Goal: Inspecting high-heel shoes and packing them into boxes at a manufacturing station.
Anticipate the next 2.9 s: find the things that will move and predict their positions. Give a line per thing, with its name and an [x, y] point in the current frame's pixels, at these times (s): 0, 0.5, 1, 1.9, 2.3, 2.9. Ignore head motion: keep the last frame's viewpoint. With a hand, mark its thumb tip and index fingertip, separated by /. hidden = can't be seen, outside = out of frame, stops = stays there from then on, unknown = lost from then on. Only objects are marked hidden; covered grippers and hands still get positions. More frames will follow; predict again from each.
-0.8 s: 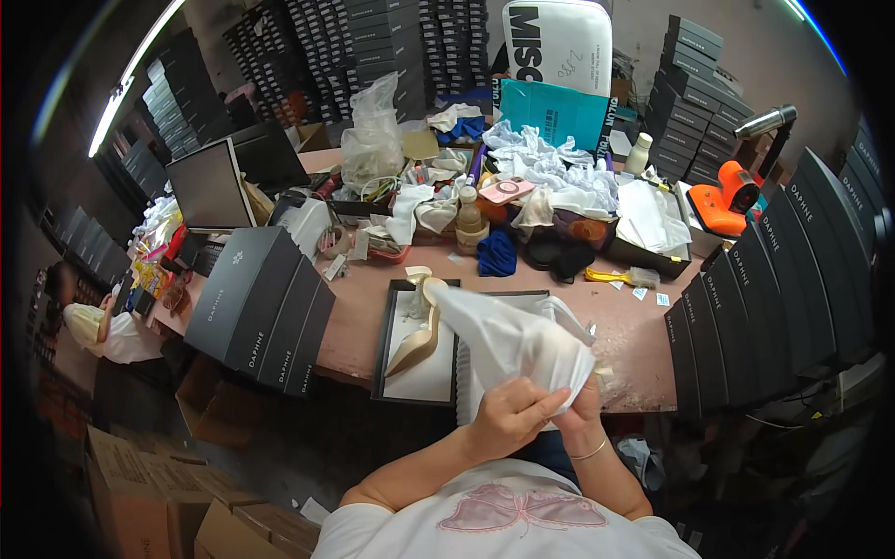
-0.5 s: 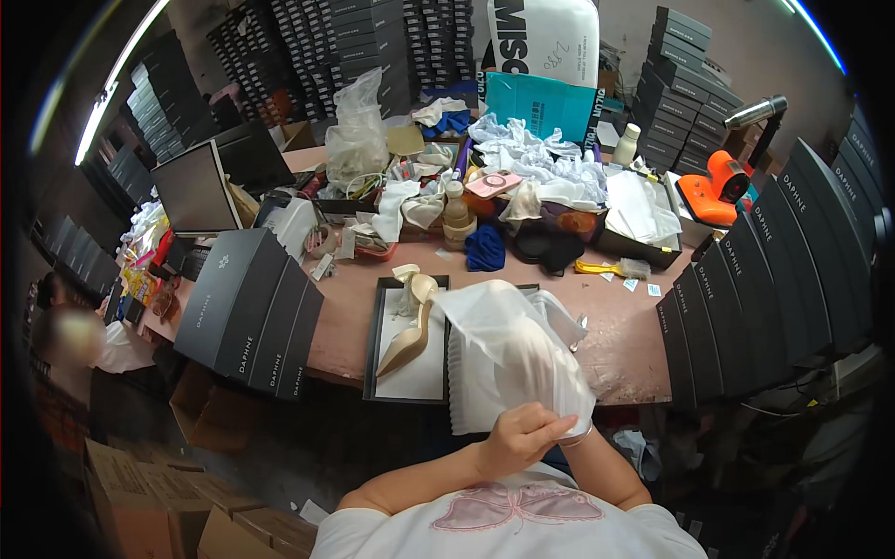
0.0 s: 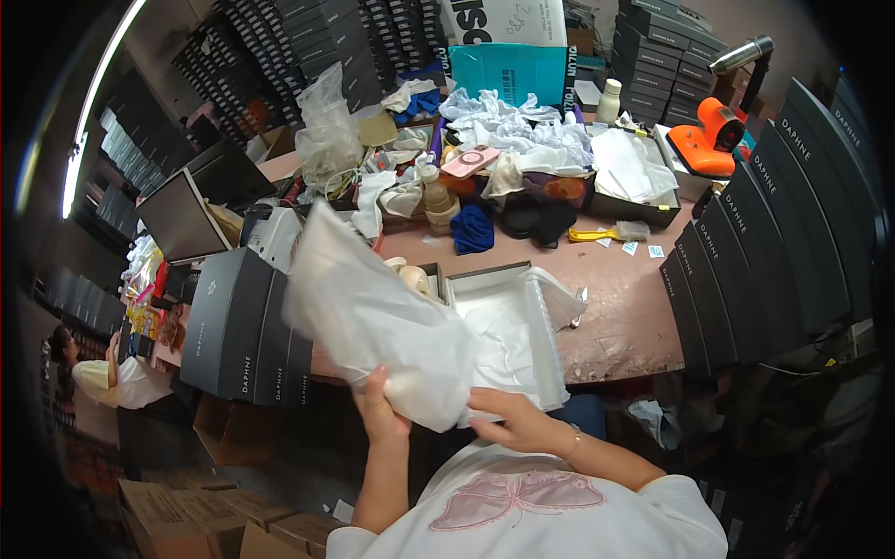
high-heel shoe in white dust bag: [389, 333] [601, 375] [480, 350] [497, 369] stops
beige high-heel shoe with ankle strap: [411, 279] [411, 279] [411, 297] [410, 321] [372, 342] [559, 331]
white translucent dust bag: [501, 342] [500, 363] [432, 236] [356, 403] [433, 386] [406, 327]
left hand: [392, 369]/[385, 350] [492, 343]/[503, 314] [436, 282]/[434, 271] [349, 418]/[342, 396] [408, 369]/[427, 354] [393, 308]/[399, 301]
right hand: [469, 428]/[464, 373] [629, 369]/[604, 350] [497, 375]/[506, 341] [414, 288]/[426, 266] [436, 350]/[435, 296] [640, 350]/[593, 343]

